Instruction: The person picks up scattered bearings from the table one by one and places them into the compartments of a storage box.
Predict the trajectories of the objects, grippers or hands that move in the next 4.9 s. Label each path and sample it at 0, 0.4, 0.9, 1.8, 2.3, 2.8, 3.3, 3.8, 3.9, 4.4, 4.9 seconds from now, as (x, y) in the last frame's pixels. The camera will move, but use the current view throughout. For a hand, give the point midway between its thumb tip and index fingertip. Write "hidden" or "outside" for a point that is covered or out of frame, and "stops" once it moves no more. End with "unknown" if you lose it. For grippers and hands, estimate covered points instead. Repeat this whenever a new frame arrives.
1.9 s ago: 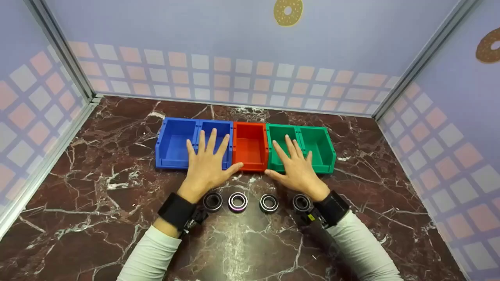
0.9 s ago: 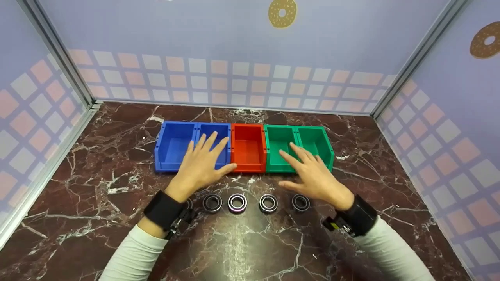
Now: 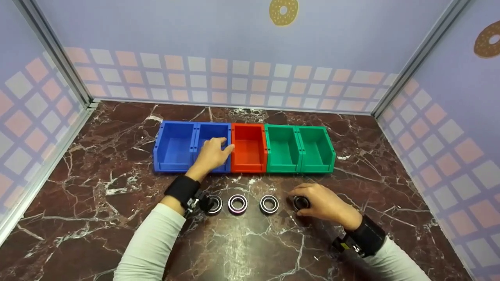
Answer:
black and steel ball bearing: (301, 203) (301, 203) (301, 204) (300, 198) (303, 185) (304, 172) (310, 152) (313, 141) (314, 141) (315, 140) (312, 143)
right hand: (290, 200) (292, 203) (293, 204) (292, 198) (295, 186) (294, 173) (300, 152) (303, 142) stops

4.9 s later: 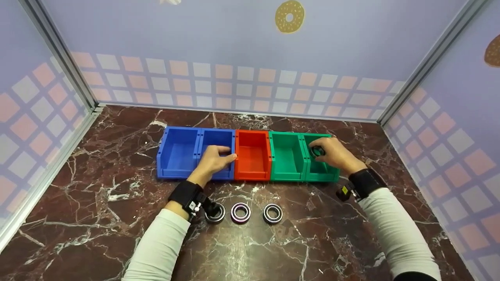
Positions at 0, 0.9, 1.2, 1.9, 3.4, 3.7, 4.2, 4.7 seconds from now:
black and steel ball bearing: (317, 151) (315, 155) (314, 157) stops
right hand: (309, 150) (307, 155) (306, 157) (308, 158) (309, 156) (300, 164) (278, 197) (267, 216)

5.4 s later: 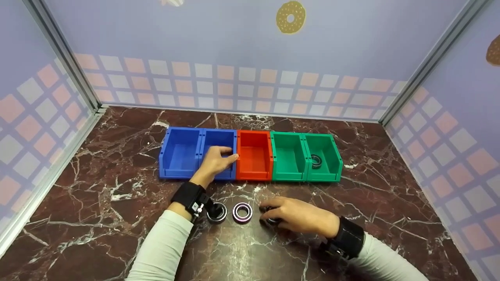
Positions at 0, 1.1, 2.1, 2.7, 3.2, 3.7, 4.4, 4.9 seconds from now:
black and steel ball bearing: (273, 215) (272, 211) (274, 188) (280, 169) (283, 159) (285, 152) stops
right hand: (266, 218) (268, 214) (266, 189) (273, 172) (274, 161) (276, 155) (279, 151) (279, 152)

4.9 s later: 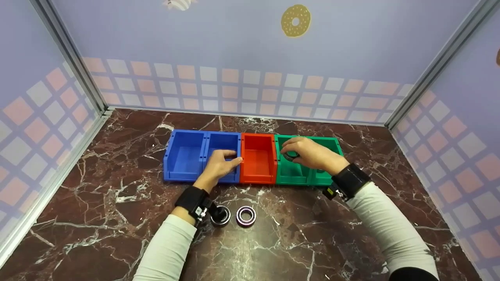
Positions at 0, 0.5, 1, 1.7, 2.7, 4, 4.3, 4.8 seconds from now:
black and steel ball bearing: (291, 154) (292, 156) (290, 158) (288, 162) stops

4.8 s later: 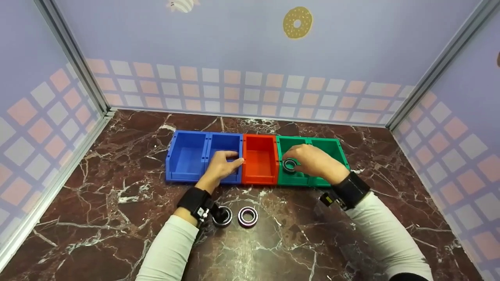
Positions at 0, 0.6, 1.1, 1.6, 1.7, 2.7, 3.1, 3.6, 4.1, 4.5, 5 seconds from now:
shiny purple-tinted ball bearing: (248, 217) (248, 217) (248, 217) (248, 217) (247, 217) (247, 217) (247, 217) (248, 216) (249, 214) (250, 210) (251, 204)
right hand: (285, 162) (269, 184) (255, 208) (247, 221) (246, 221) (240, 220) (240, 219) (241, 219) (242, 217) (244, 213) (246, 205)

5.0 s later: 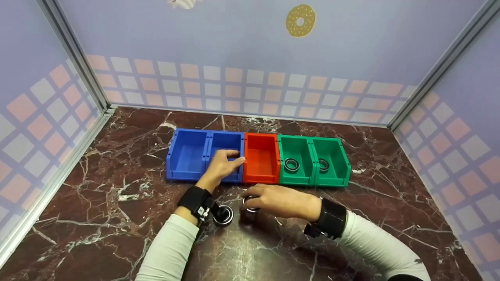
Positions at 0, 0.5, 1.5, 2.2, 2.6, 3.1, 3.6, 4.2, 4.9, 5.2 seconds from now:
shiny purple-tinted ball bearing: (252, 203) (253, 197) (255, 177) (257, 164) (258, 157) (260, 152) (259, 154) (259, 155) (257, 158) (257, 159)
right hand: (247, 204) (246, 199) (250, 180) (251, 165) (252, 158) (253, 152) (252, 153) (253, 156) (251, 158) (252, 160)

